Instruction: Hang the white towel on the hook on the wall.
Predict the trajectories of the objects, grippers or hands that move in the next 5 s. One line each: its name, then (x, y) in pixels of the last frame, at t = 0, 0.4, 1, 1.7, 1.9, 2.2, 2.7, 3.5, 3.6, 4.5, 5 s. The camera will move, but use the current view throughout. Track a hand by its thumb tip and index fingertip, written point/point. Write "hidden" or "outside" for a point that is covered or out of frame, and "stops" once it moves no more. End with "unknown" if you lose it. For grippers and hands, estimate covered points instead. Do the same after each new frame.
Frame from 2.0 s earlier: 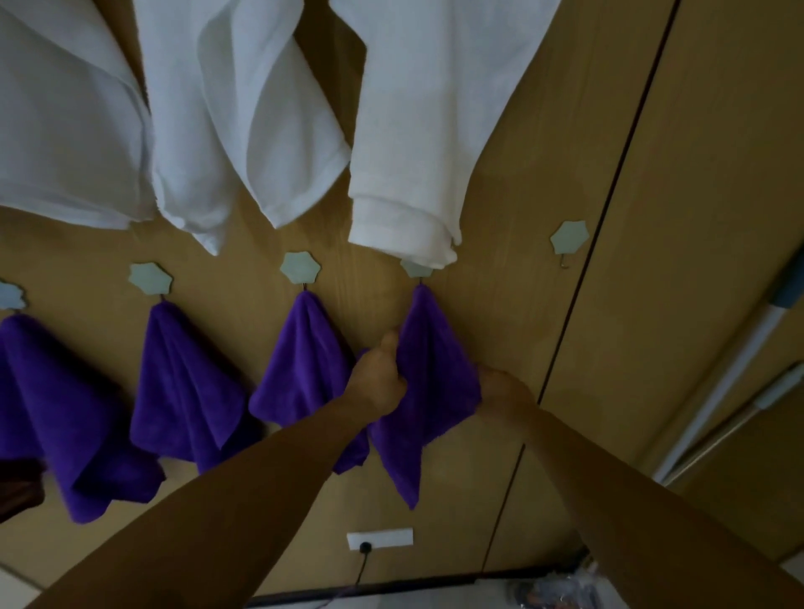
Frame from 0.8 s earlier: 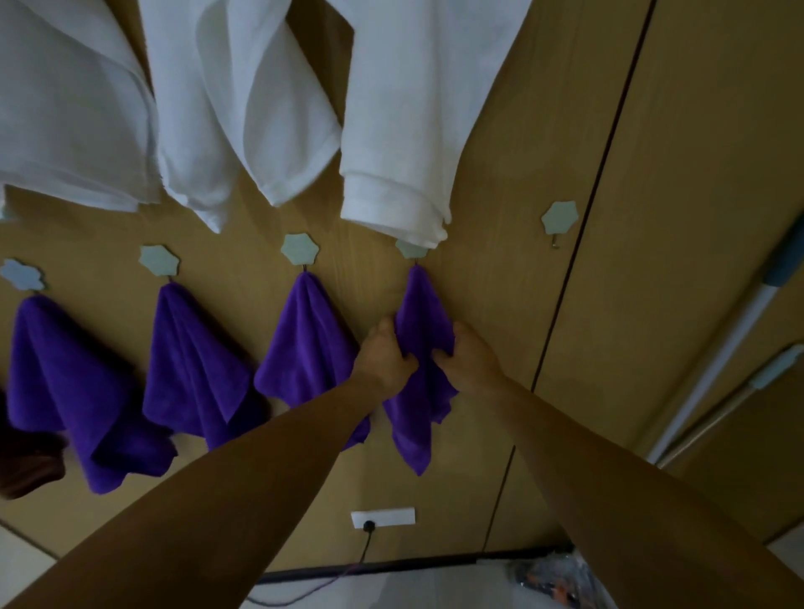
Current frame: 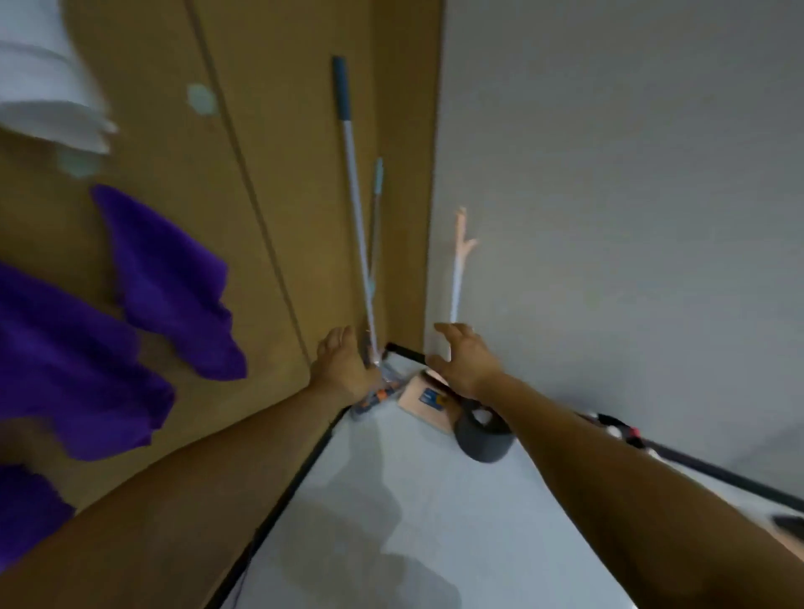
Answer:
white towel: hidden outside outside outside outside outside outside outside outside outside (620, 505)
left hand: (379, 366)/(349, 326) (708, 596)/(685, 513) outside outside outside outside outside outside outside outside (664, 304)/(655, 292)
right hand: (429, 356)/(440, 329) outside outside outside outside outside outside outside outside outside outside

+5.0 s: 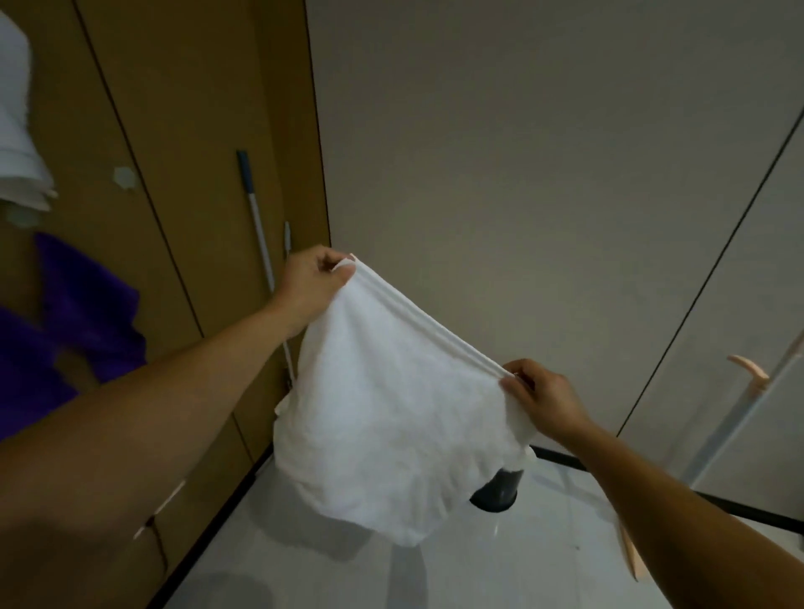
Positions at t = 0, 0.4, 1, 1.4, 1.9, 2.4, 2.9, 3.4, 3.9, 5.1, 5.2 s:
white towel: (389, 408) (343, 338) (328, 373) (289, 340) (338, 318) (315, 287) (285, 274) (316, 297) (321, 291) (168, 164) (163, 141)
left hand: (351, 265)/(352, 261) (243, 256)/(235, 241) (209, 317)/(210, 311) (184, 322)/(181, 321) (321, 241)/(323, 240) (291, 189)/(287, 202) (161, 197)/(167, 219) (294, 259)/(281, 255) (258, 235)/(263, 247) (123, 74)/(103, 84) (112, 47)/(97, 57)
right hand: (504, 378)/(501, 374) (449, 298)/(456, 306) (381, 272)/(389, 280) (356, 248)/(362, 256) (318, 253)/(320, 251) (351, 236)/(360, 254) (344, 216)/(345, 224) (287, 216)/(290, 227) (328, 206)/(335, 213) (139, 70)/(157, 84) (132, 43)/(148, 58)

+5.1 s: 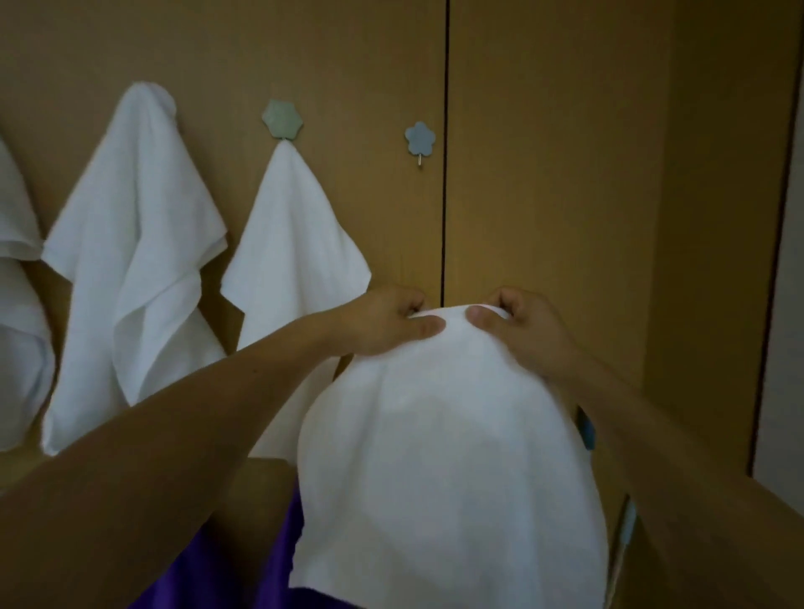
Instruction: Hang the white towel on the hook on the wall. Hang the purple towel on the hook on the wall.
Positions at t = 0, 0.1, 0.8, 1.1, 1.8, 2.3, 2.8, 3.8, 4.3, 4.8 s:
white towel: (450, 465) (464, 414) (427, 279) (427, 288) (433, 295) (433, 298) (440, 300) (419, 341) hidden hidden
left hand: (443, 318)/(413, 330) (446, 282)/(421, 296) (409, 136)/(402, 139) (410, 167)/(400, 179) (421, 186)/(415, 195) (404, 215)/(414, 203) (427, 259)/(399, 221) outside unknown
right hand: (469, 308)/(489, 322) (475, 273)/(491, 288) (442, 143)/(444, 147) (432, 176)/(452, 178) (426, 192)/(421, 184) (453, 220)/(435, 207) (459, 256)/(459, 245) outside unknown

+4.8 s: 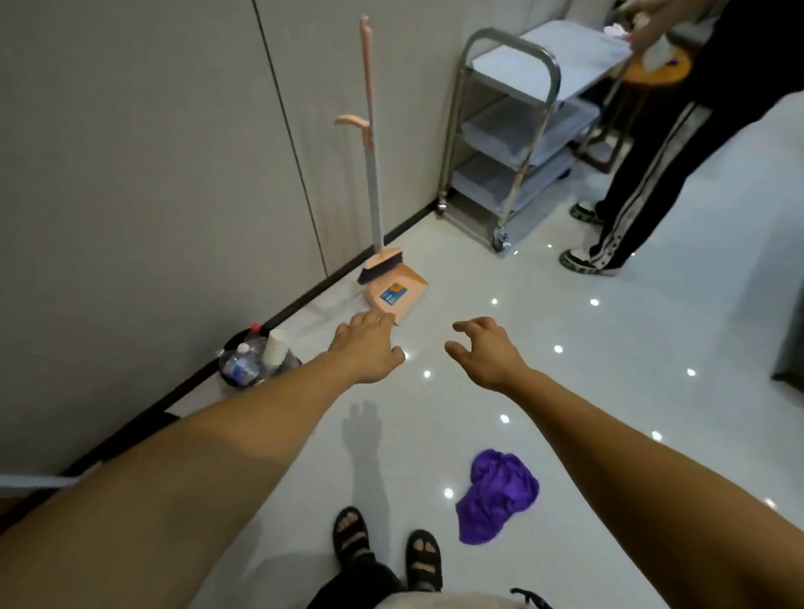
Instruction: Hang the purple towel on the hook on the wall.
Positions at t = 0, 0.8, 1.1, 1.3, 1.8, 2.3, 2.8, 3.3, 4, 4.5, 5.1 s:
purple towel: (498, 493) (498, 493) (498, 493) (502, 489) (496, 476) (469, 379) (339, 288) (157, 349) outside outside outside
left hand: (401, 347)/(389, 313) (489, 472)/(477, 454) (468, 500)/(458, 487) (464, 508)/(455, 495) (499, 490)/(493, 467) (422, 348)/(427, 363) (285, 224)/(272, 199) outside/(2, 177) outside unknown
right hand: (448, 343)/(457, 326) (526, 477)/(529, 474) (492, 518)/(496, 512) (492, 521)/(496, 514) (508, 444)/(505, 448) (454, 347)/(460, 343) (316, 234)/(311, 230) (63, 175)/(62, 235) outside outside outside

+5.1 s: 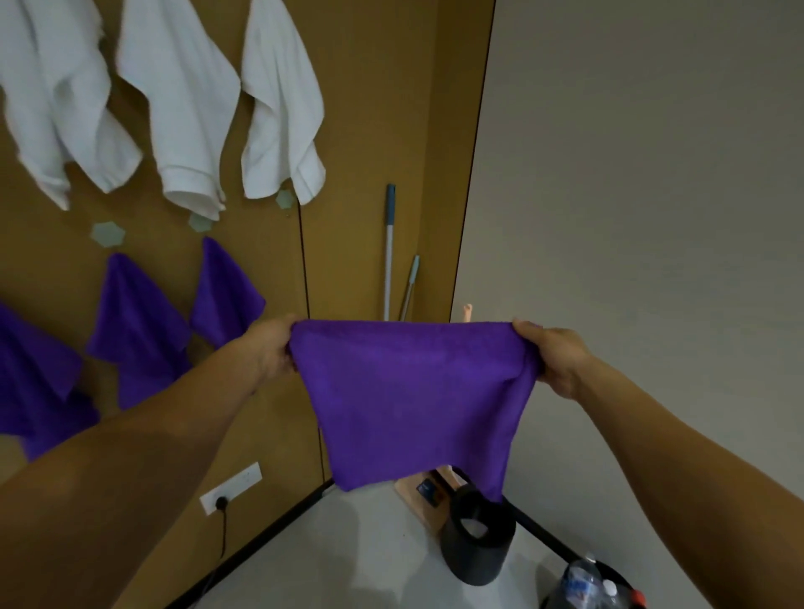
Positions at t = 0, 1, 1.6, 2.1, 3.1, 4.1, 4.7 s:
purple towel: (415, 396) (398, 369) (410, 370) (413, 332) (353, 290) (309, 250) (312, 255)
left hand: (307, 324)/(312, 329) (280, 319)/(284, 319) (296, 335)/(302, 324) (310, 290)/(303, 298) (330, 250)/(328, 263) (271, 224)/(270, 235) (291, 228)/(274, 222)
right hand: (508, 327)/(505, 338) (460, 314)/(470, 320) (469, 308)/(478, 300) (465, 280)/(473, 286) (360, 243)/(368, 251) (297, 215)/(305, 221) (301, 232)/(303, 225)

